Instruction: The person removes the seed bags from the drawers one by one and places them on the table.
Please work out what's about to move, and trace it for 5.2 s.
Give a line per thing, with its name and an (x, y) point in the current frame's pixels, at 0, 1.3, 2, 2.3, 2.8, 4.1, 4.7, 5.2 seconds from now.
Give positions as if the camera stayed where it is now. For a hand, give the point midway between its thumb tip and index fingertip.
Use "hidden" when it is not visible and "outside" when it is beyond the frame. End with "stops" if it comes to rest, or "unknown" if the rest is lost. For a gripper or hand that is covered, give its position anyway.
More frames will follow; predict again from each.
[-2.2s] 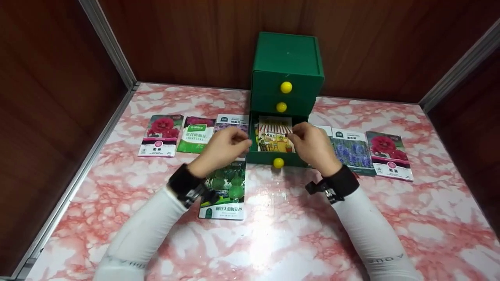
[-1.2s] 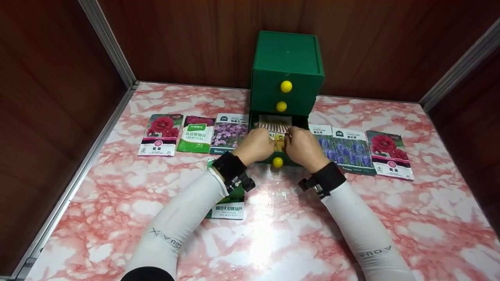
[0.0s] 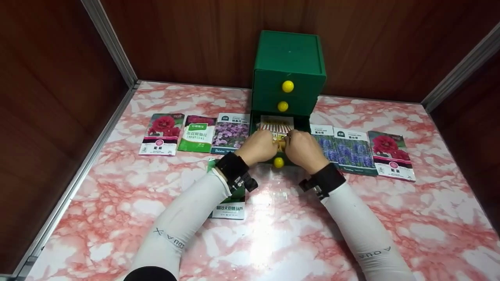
yellow seed bag with striped awning picture: (277, 133) (280, 132) (280, 136) (278, 141) (268, 166) (259, 193) (263, 193) (267, 193)
left hand: (277, 144) (273, 129) (268, 133) (266, 137) (255, 160) (247, 179) stops
right hand: (292, 138) (297, 128) (299, 130) (299, 134) (289, 158) (279, 183) (285, 183) (288, 182)

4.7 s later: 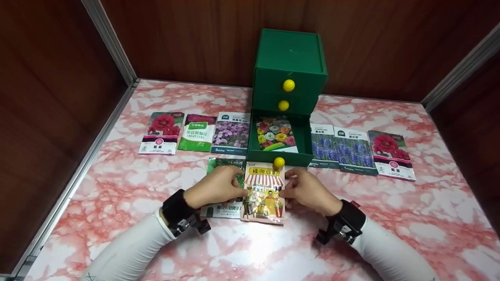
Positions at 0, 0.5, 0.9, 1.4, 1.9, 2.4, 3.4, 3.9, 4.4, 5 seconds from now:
left hand: (250, 181) (249, 182) (249, 181) (251, 165) (263, 139) (269, 128) (278, 140) (277, 141) (278, 137) (268, 124)
right hand: (285, 182) (288, 182) (292, 177) (306, 158) (307, 134) (297, 127) (291, 135) (289, 136) (290, 135) (298, 127)

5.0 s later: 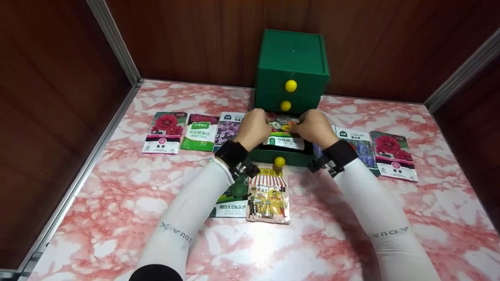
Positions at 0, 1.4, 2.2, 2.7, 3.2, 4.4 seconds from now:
seed bag with multicolored flowers: (284, 132) (290, 163) (300, 184) (303, 192) (310, 194) (311, 196)
left hand: (270, 124) (278, 151) (288, 174) (291, 183) (296, 187) (298, 192)
right hand: (299, 127) (313, 153) (321, 173) (325, 182) (329, 182) (330, 185)

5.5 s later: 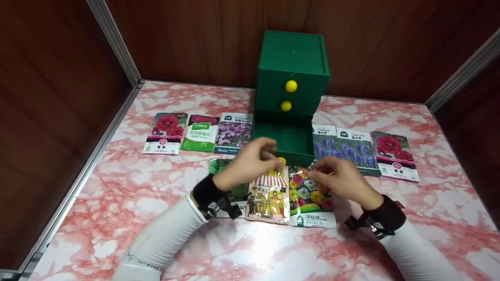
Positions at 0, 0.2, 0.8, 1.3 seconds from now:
left hand: (282, 149) (269, 124) (266, 76) (273, 70)
right hand: (314, 170) (305, 165) (287, 164) (283, 164)

